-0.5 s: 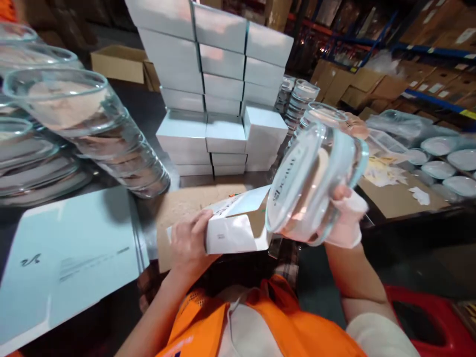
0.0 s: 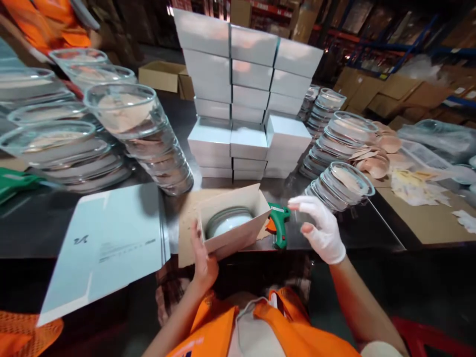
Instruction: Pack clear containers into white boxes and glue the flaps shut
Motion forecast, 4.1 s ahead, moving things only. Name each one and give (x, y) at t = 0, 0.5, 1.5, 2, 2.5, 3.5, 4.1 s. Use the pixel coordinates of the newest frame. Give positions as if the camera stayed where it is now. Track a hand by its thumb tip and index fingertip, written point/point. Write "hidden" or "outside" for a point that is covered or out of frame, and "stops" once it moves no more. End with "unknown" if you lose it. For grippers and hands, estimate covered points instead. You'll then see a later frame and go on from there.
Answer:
green hot glue gun: (278, 218) (278, 218) (298, 212) (258, 250) (284, 218) (274, 211) (274, 211)
white cardboard box: (235, 231) (227, 232) (238, 257) (239, 257) (235, 256) (236, 262) (218, 238)
right hand: (296, 230)/(285, 211) (247, 215)/(256, 198) (282, 232)/(281, 243) (251, 261)/(260, 266) (278, 227)/(275, 239) (255, 252)/(245, 238) (236, 267)/(233, 270)

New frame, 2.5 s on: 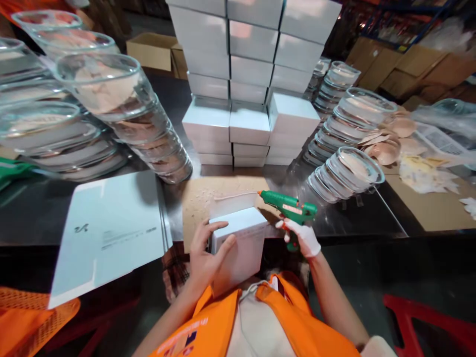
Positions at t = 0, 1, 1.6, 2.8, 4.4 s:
green hot glue gun: (288, 206) (277, 200) stops
white cardboard box: (237, 245) (239, 252) (219, 227) (250, 113) (250, 113)
white cardboard box: (110, 234) (110, 234) (110, 234) (199, 219) (247, 246)
left hand: (230, 235)/(225, 228) (224, 233)/(220, 232) (167, 202)/(175, 195) (181, 243)/(165, 230) (236, 267)/(226, 241)
right hand: (281, 215)/(278, 227) (258, 242)/(247, 228) (239, 255)/(235, 258) (247, 223)/(240, 204) (269, 237)/(279, 217)

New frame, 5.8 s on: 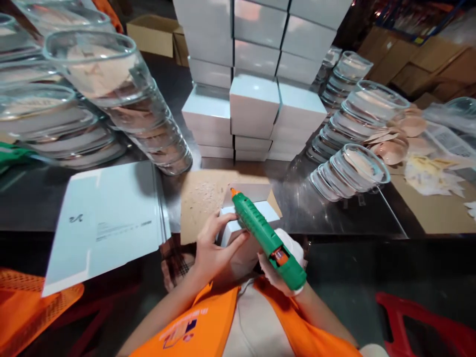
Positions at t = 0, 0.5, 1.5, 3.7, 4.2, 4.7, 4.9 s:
green hot glue gun: (267, 238) (288, 219) (278, 190) stops
white cardboard box: (239, 238) (235, 236) (238, 249) (256, 211) (247, 216) (237, 221) (237, 217)
left hand: (242, 230)/(236, 219) (228, 229)/(221, 219) (222, 237)/(214, 225) (246, 246)/(223, 199) unknown
right hand: (257, 247)/(264, 249) (276, 235)/(277, 238) (263, 252)/(250, 226) unknown

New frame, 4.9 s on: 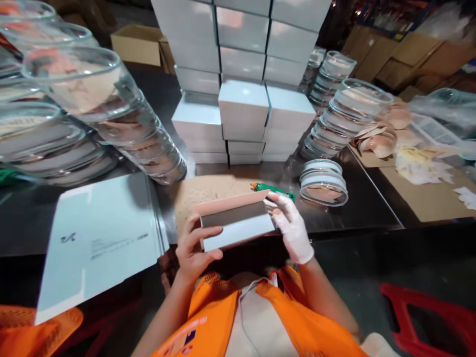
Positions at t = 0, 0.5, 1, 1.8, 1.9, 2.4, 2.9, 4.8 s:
green hot glue gun: (273, 190) (280, 200) (279, 233) (286, 205) (279, 198) (270, 193) stops
white cardboard box: (235, 222) (232, 227) (237, 237) (237, 242) (236, 241) (243, 248) (236, 256) (191, 95)
white cardboard box: (100, 240) (100, 240) (100, 240) (100, 240) (100, 240) (100, 240) (100, 240) (210, 236)
left hand: (217, 253)/(213, 231) (220, 244)/(211, 231) (233, 235)/(228, 226) (228, 233)/(222, 226) (227, 233)/(220, 225) (229, 237)/(221, 229) (219, 232)/(220, 232) (188, 242)/(181, 226)
right hand: (275, 208)/(272, 197) (281, 211)/(284, 216) (264, 247)/(269, 247) (276, 217)/(273, 221) (276, 205)/(269, 216) (254, 208)/(252, 198) (250, 239)/(243, 231) (251, 211)/(244, 194)

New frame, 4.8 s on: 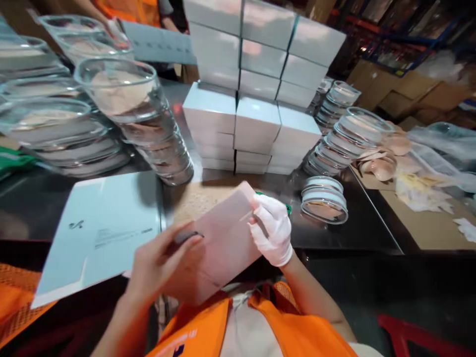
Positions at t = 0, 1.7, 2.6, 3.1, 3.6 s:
green hot glue gun: (271, 196) (271, 196) (291, 209) (258, 246) (280, 216)
white cardboard box: (212, 243) (246, 252) (237, 253) stops
left hand: (191, 247)/(185, 230) (230, 276)/(224, 257) (227, 242)/(224, 233) (239, 247)/(236, 237) (227, 247)/(224, 237)
right hand: (255, 221)/(250, 204) (269, 245)/(276, 231) (275, 234)/(274, 245) (252, 256)/(257, 261) (272, 226)/(269, 233)

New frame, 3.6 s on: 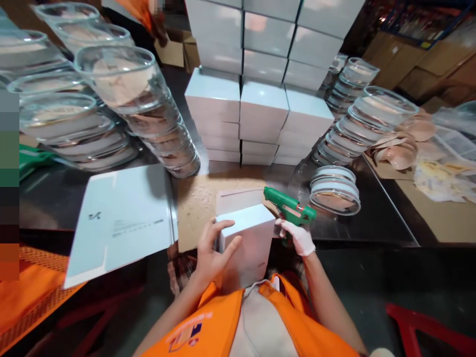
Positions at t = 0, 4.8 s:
green hot glue gun: (289, 206) (291, 237)
white cardboard box: (244, 241) (251, 224)
left hand: (235, 236)/(231, 226) (228, 265)/(225, 207)

